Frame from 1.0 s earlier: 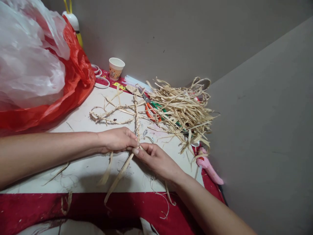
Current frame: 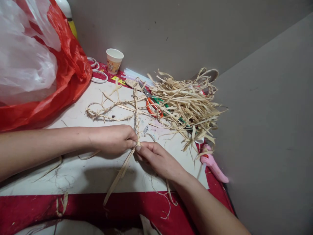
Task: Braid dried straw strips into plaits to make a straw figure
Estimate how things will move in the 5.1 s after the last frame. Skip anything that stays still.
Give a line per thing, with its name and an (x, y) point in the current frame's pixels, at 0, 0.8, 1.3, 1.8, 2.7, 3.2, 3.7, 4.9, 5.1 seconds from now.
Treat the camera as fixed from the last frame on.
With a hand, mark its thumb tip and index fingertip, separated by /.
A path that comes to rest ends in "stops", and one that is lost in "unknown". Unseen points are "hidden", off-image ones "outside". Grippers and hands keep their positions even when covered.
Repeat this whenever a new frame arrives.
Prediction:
left hand: (135, 146)/(129, 154) (135, 148)/(134, 160) (134, 158)/(135, 163) (141, 155)/(136, 162) (135, 146)/(133, 156) (141, 149)/(138, 157) (137, 149)/(134, 155) (142, 150)/(138, 156) (141, 149)/(137, 155)
right hand: (135, 146)/(143, 160) (135, 143)/(135, 158) (135, 144)/(146, 159) (136, 145)/(143, 159) (136, 147)/(137, 159) (137, 147)/(138, 160) (138, 151)/(135, 158) (144, 198)/(151, 214) (163, 153)/(162, 167)

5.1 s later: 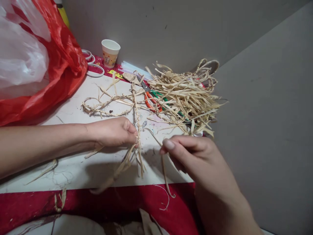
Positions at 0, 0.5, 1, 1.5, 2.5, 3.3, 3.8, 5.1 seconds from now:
left hand: (139, 144)/(135, 150) (139, 146)/(136, 155) (135, 143)/(128, 150) (132, 145)/(127, 153) unknown
right hand: (161, 146)/(160, 160) (133, 148)/(134, 151) (138, 139)/(144, 154) (135, 140)/(140, 155) (138, 139)/(140, 151) (136, 144)/(132, 154) (137, 143)/(137, 156) (139, 140)/(138, 154)

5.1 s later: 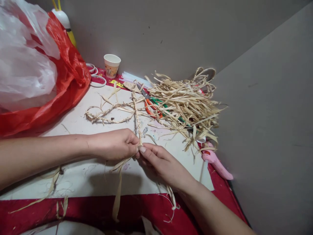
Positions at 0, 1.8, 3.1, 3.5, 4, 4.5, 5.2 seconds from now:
left hand: (143, 152)/(139, 163) (132, 148)/(127, 152) (137, 152)/(131, 160) (136, 153)/(129, 157) (141, 156)/(134, 161) (144, 155)/(140, 163) (130, 157)/(128, 163)
right hand: (140, 146)/(140, 161) (137, 149)/(139, 162) (138, 153)/(137, 164) (138, 161)/(146, 173) (138, 177)/(152, 192) (140, 149)/(141, 164) (138, 154)/(141, 167)

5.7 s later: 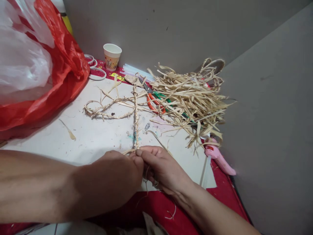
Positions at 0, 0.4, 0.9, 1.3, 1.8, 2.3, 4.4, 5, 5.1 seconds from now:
right hand: (136, 150)/(138, 165) (137, 148)/(138, 162) (138, 147)/(139, 162) (138, 150)/(137, 165) (139, 153)/(135, 162) (142, 152)/(151, 167) (138, 152)/(143, 167) (135, 153)/(133, 169) (134, 153)/(130, 165)

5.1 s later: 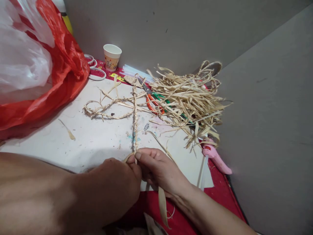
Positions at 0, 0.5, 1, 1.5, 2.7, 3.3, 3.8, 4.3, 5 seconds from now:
single dried straw strip: (161, 145) (161, 145) (161, 145) (161, 145) (161, 145) (161, 143) (220, 154) (159, 184) (172, 197)
left hand: (127, 186)/(134, 178) (137, 152)/(132, 157) (137, 151)/(134, 165) (140, 155)/(133, 161) (140, 158)/(136, 166) stops
right hand: (134, 153)/(129, 165) (139, 149)/(139, 163) (135, 152)/(138, 166) (136, 153)/(137, 166) (140, 192)/(148, 205) (162, 138)/(162, 143) (195, 152)/(198, 149) (164, 167)/(165, 177) (163, 154)/(161, 155)

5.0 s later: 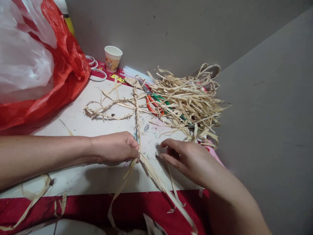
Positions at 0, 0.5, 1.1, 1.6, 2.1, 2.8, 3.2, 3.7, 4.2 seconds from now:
single dried straw strip: (172, 197) (167, 189) (162, 184) (160, 189) (160, 189) (177, 194) (172, 192) (159, 201) (159, 204)
left hand: (140, 159)/(137, 165) (141, 159)/(139, 165) (140, 159)/(137, 165) (142, 158)/(135, 164) (143, 158)/(136, 163) (142, 157)/(135, 165) (142, 156)/(136, 170) (136, 157)/(127, 167) (121, 177)/(125, 177)
right hand: (163, 155)/(161, 155) (154, 154)/(157, 158) (147, 158)/(151, 163) (143, 156)/(148, 164) (142, 155)/(144, 163) (139, 157)/(140, 167) (139, 152)/(148, 167) (135, 156)/(147, 168) (134, 159)/(148, 172)

